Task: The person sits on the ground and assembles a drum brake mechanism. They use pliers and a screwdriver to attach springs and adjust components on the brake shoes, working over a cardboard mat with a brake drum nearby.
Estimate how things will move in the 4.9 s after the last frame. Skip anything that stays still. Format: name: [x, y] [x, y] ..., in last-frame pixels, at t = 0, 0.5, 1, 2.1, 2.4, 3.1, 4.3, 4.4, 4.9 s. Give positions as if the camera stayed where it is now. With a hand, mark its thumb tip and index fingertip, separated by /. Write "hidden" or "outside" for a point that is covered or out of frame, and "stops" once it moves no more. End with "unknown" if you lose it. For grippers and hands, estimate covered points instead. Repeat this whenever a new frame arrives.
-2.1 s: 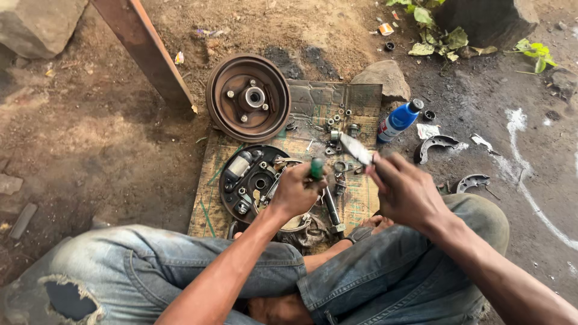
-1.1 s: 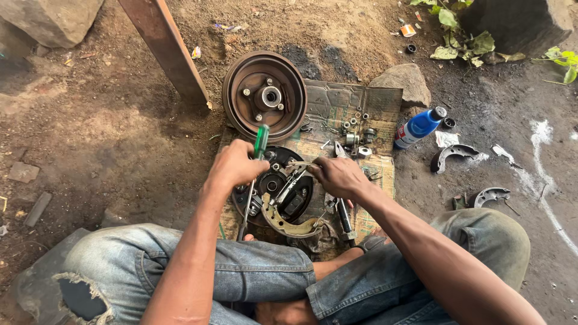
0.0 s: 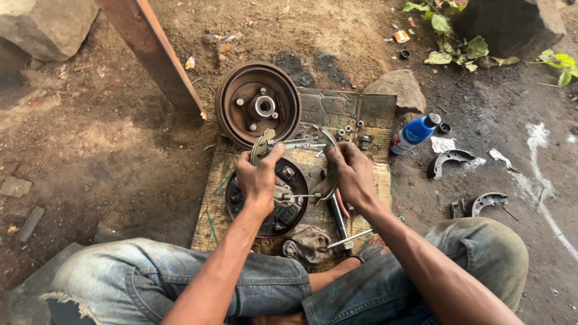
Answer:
brake shoe assembly with springs: [296, 164] [297, 173] [296, 173] [299, 177] [289, 201] [278, 201] [275, 209] stops
left hand: [282, 145]/[270, 155] [290, 176]/[281, 174] [286, 177]/[278, 171] [282, 173]/[261, 155] [279, 197]/[270, 193] [265, 197]/[258, 193] [269, 202]/[262, 196] [270, 202]/[262, 196] [270, 205]/[260, 199]
right hand: [334, 145]/[331, 155] [336, 137]/[330, 164] [334, 138]/[329, 165] [344, 139]/[321, 157] [318, 151]/[313, 170] [339, 140]/[348, 144] [299, 183]/[293, 177] [299, 183]/[294, 176] [306, 179]/[297, 172]

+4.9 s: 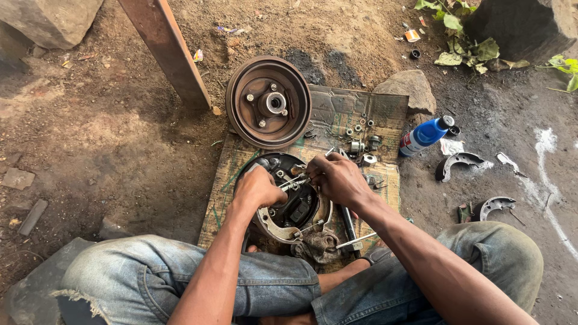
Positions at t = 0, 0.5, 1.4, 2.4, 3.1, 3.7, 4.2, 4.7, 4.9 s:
green-handled screwdriver: [372, 235] [372, 235] [372, 235] [357, 197] [336, 197] [338, 199] [347, 204] [356, 203] [355, 200]
brake shoe assembly with springs: [294, 205] [299, 206] [296, 211] [296, 211] [294, 211] [306, 210] stops
left hand: [283, 200]/[273, 194] [292, 185]/[301, 165] [294, 187]/[300, 177] [295, 187]/[296, 169] [295, 187]/[301, 171] [305, 188]/[296, 173] [305, 187]/[296, 174] [305, 187]/[293, 178] [305, 187]/[293, 178]
right hand: [321, 176]/[312, 168] [319, 180]/[313, 164] [320, 177]/[316, 161] [345, 197]/[344, 197] [321, 193]/[331, 192] [322, 190]/[329, 178] [323, 189]/[322, 171] [326, 188]/[323, 184] [333, 193]/[322, 183]

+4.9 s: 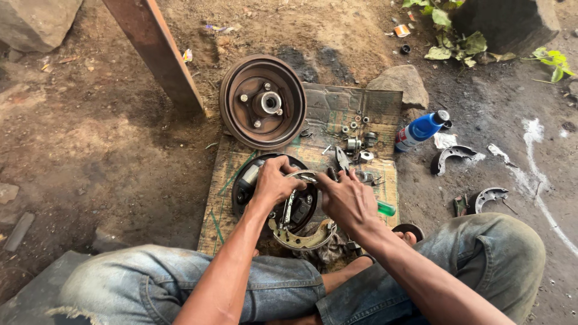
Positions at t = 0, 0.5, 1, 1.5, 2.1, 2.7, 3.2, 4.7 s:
green-handled screwdriver: [356, 197] [355, 187] [355, 155] [366, 175] [358, 178] [353, 176] [348, 139] [358, 172]
brake shoe assembly with springs: [304, 210] [303, 209] [311, 208] [308, 207] [308, 207] [309, 206] [311, 208] [315, 205]
right hand: [334, 191]/[322, 181] [330, 181]/[324, 177] [319, 165]/[318, 166] [322, 176]/[325, 175] [318, 178]/[329, 179] [316, 174]/[323, 174] [320, 154]/[334, 154] [319, 175]/[333, 176]

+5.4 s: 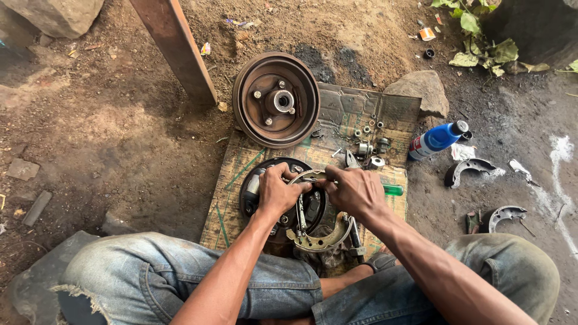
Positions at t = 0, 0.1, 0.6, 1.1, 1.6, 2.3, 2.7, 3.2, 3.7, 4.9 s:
green-handled screwdriver: [361, 185] [360, 184] [352, 147] [367, 179] [356, 182] [367, 166] [327, 162] [322, 164] [353, 214] [353, 214]
red-handled pliers: [352, 167] [352, 167] [352, 167] [352, 167] [352, 167] [352, 167] [352, 167] [352, 167] [352, 167] [331, 165]
right hand: [322, 180]/[331, 182] [319, 178]/[331, 181] [314, 171]/[334, 167] [322, 183]/[343, 185] [315, 181]/[329, 181] [320, 177]/[344, 172] [304, 182]/[307, 161] [304, 183]/[302, 173] [363, 184]/[364, 180] [348, 150]/[352, 150]

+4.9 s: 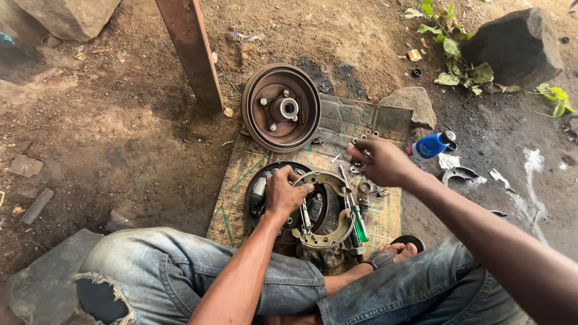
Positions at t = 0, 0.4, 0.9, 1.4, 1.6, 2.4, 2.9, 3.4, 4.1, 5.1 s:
red-handled pliers: [361, 152] [327, 152] [308, 150] [299, 150] [301, 151] [345, 158] [335, 179] [348, 172] [348, 178] [338, 179]
right hand: [352, 153]/[354, 154] [342, 165]/[330, 150] [324, 169]/[325, 159] [320, 164]/[312, 150] [318, 160]/[317, 146] [360, 170]/[350, 163] [340, 183]/[337, 171] [343, 179]/[343, 162] [352, 186]/[342, 170] [335, 190]/[339, 175]

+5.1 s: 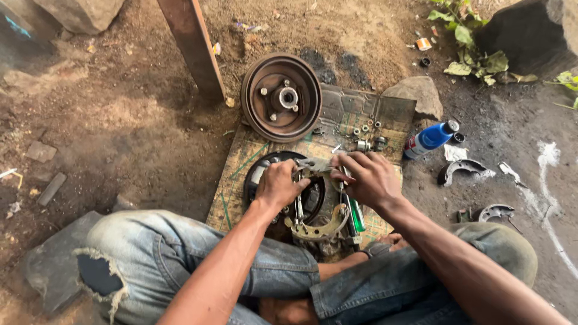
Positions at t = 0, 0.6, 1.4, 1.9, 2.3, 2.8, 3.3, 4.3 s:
green-handled screwdriver: [353, 206] [353, 206] [353, 206] [369, 192] [359, 135] [294, 148] [306, 163] [312, 164]
red-handled pliers: [331, 168] [349, 165] [368, 168] [360, 165] [360, 165] [360, 165] [366, 168] [373, 153]
brake shoe assembly with springs: [318, 201] [317, 206] [309, 199] [307, 197] [305, 201] [309, 210] stops
left hand: [306, 183]/[293, 175] [309, 186]/[293, 176] [298, 175]/[303, 156] [307, 176]/[302, 156] [314, 170]/[312, 142] [310, 151]/[307, 156] [313, 167]/[317, 164] [325, 171]/[318, 165]
right hand: [330, 180]/[334, 165] [354, 173]/[353, 158] [358, 205]/[362, 172] [361, 185]/[366, 181] [351, 142]/[360, 116] [358, 172]/[361, 154] [364, 176]/[385, 173] [370, 161]/[386, 154]

